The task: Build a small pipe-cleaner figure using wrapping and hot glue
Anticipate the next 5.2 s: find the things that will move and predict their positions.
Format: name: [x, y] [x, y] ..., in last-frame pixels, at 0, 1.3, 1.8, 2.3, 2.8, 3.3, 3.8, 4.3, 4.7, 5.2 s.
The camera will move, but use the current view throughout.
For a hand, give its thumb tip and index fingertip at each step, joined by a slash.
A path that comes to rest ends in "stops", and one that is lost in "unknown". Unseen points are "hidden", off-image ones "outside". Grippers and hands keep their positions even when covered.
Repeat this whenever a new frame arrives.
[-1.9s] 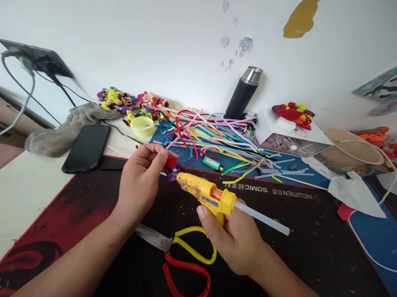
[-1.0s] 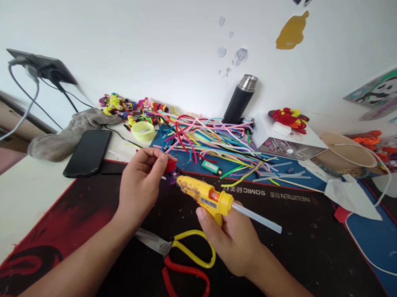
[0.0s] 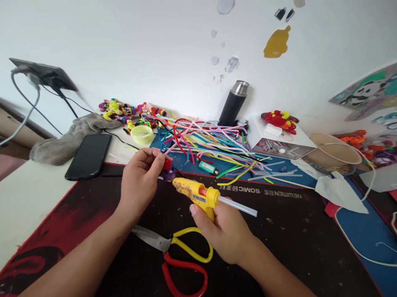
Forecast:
yellow hot glue gun: [197, 195] [157, 231] stops
red and purple pipe-cleaner figure: [167, 169] [164, 171] [169, 179] [171, 182] [174, 184] [178, 184] [194, 175] stops
left hand: [169, 154]/[162, 157] [166, 151]/[162, 156] [174, 157]/[167, 162] [179, 161]/[171, 165] [180, 162]/[173, 167] [177, 160]/[172, 165] [187, 175]/[179, 180] [190, 181]/[185, 186] [191, 182]/[184, 188] [191, 179]/[187, 187]
right hand: [190, 206]/[207, 223] [174, 220]/[178, 212] [174, 188]/[180, 198] [179, 188]/[183, 199] [180, 190]/[185, 204] [184, 188]/[189, 202] [197, 179]/[197, 186] [198, 179]/[196, 186] [197, 181]/[195, 187] [200, 178]/[197, 186]

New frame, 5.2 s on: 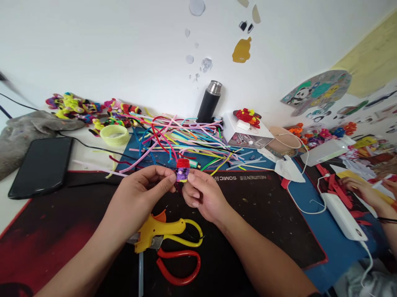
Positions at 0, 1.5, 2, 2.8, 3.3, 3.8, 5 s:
left hand: [179, 174]/[175, 183] [183, 175]/[177, 186] [187, 177]/[177, 185] [185, 178]/[174, 187] [184, 182]/[175, 188] [186, 187]/[172, 189] [187, 188]/[172, 190]
right hand: [187, 172]/[184, 180] [186, 172]/[188, 182] [186, 173]/[186, 181] [186, 172]/[189, 182] [185, 174]/[184, 183] [185, 176]/[184, 185] [186, 174]/[189, 187]

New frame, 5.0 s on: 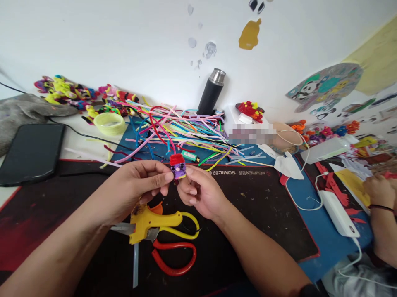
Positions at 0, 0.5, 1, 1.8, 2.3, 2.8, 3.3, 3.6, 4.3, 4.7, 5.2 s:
left hand: [184, 181]/[169, 182] [183, 173]/[167, 182] [182, 178]/[170, 173] [181, 176]/[179, 153] [183, 179]/[182, 155] [178, 170]/[178, 157] [179, 170]/[178, 158] [177, 169]/[177, 156] [176, 169]/[176, 157] [178, 168]/[177, 157] [185, 182]/[184, 156]

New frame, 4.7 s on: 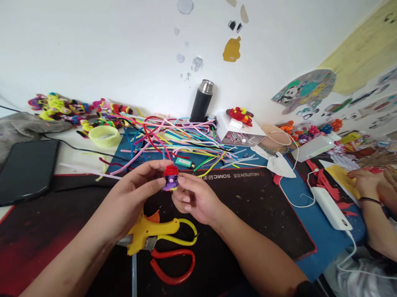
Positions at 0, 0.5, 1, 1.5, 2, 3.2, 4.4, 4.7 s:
left hand: [171, 176]/[171, 164] [179, 188]/[177, 163] [177, 183]/[173, 162] [174, 181]/[175, 161] [170, 178]/[171, 162] [177, 189]/[177, 163] [180, 190]/[173, 161] [179, 185]/[173, 162]

